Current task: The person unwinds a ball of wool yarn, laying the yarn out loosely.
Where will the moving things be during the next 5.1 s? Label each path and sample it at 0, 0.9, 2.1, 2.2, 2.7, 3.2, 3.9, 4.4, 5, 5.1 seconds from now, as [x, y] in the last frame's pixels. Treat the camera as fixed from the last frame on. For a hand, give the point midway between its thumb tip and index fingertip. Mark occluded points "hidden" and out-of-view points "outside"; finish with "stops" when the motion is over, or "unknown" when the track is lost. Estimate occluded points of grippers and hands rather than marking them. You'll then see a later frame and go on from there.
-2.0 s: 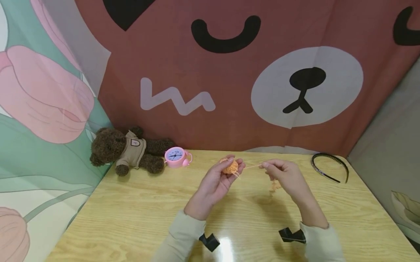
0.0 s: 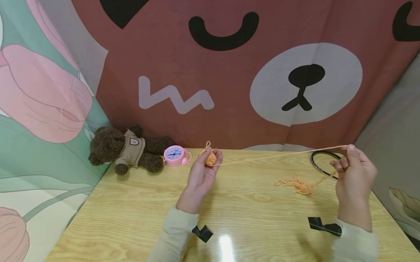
orange ball of yarn: [210, 159] [214, 161] [224, 167] [225, 166] [225, 164] [219, 162] [217, 162] [228, 166] [222, 162] [222, 162]
left hand: [212, 148] [217, 150] [225, 155] [227, 157] [229, 154] [220, 153] [218, 153] [230, 157] [226, 153] [226, 153]
right hand: [348, 146] [316, 155] [263, 160] [268, 160] [298, 150] [342, 146] [307, 165] [259, 166] [260, 168] [275, 158]

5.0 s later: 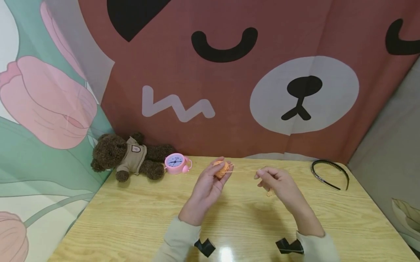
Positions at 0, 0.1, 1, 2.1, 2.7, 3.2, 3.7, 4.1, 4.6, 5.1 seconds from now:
orange ball of yarn: [221, 169] [222, 169] [212, 168] [207, 162] [213, 168] [216, 167] [223, 171] [216, 168] [207, 166] [206, 161]
left hand: [226, 160] [226, 160] [213, 157] [206, 154] [215, 157] [220, 159] [227, 163] [220, 161] [208, 157] [207, 156]
right hand: [259, 176] [274, 166] [320, 155] [365, 159] [321, 169] [284, 170] [238, 183] [264, 172] [319, 157] [365, 163]

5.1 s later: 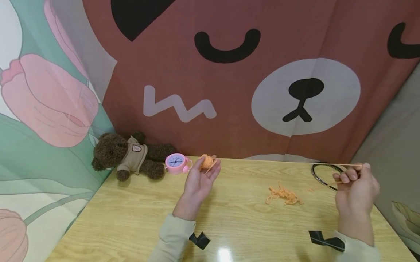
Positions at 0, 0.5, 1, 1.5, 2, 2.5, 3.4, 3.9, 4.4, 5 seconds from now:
orange ball of yarn: [207, 162] [200, 161] [212, 164] [231, 173] [229, 171] [231, 172] [221, 165] [219, 165] [211, 160] [225, 164]
left hand: [208, 157] [202, 156] [214, 158] [232, 166] [233, 164] [231, 164] [220, 158] [216, 159] [208, 157] [224, 160]
right hand: [366, 166] [375, 168] [312, 168] [267, 167] [258, 178] [282, 166] [322, 159] [333, 159] [340, 159] [291, 164]

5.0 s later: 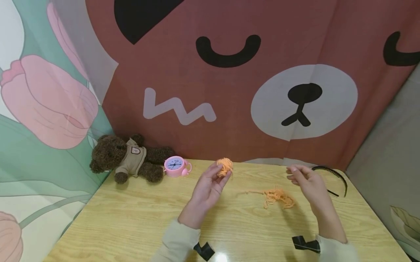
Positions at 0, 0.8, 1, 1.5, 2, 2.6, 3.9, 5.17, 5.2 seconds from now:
orange ball of yarn: [224, 167] [232, 173] [231, 172] [224, 167] [208, 160] [191, 156] [230, 172] [195, 158] [195, 158]
left hand: [224, 162] [236, 166] [235, 167] [225, 162] [208, 157] [191, 153] [233, 167] [194, 153] [194, 153]
right hand: [291, 167] [266, 171] [289, 163] [311, 159] [351, 163] [379, 175] [253, 184] [346, 160] [347, 160]

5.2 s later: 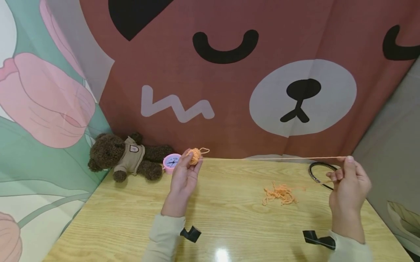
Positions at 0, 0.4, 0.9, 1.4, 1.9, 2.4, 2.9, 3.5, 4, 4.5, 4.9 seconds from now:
orange ball of yarn: [194, 156] [186, 155] [194, 157] [209, 163] [222, 171] [219, 168] [221, 169] [205, 161] [204, 162] [219, 166] [239, 170]
left hand: [192, 151] [184, 150] [193, 151] [210, 158] [224, 163] [221, 160] [223, 160] [205, 154] [203, 154] [221, 160] [243, 165]
right hand: [346, 157] [364, 161] [317, 162] [279, 172] [234, 178] [273, 163] [304, 156] [369, 163] [341, 162] [301, 166] [257, 162]

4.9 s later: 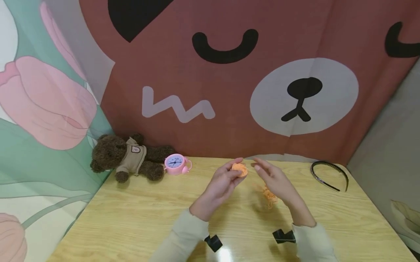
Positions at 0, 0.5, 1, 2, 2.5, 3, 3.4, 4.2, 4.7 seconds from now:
orange ball of yarn: [240, 170] [234, 168] [224, 164] [214, 159] [215, 159] [226, 163] [231, 166] [219, 161] [219, 165]
left hand: [244, 165] [242, 165] [231, 161] [214, 153] [217, 154] [228, 159] [234, 161] [219, 157] [220, 155]
right hand: [258, 162] [254, 169] [273, 166] [336, 159] [312, 159] [268, 163] [242, 179] [289, 154] [287, 154]

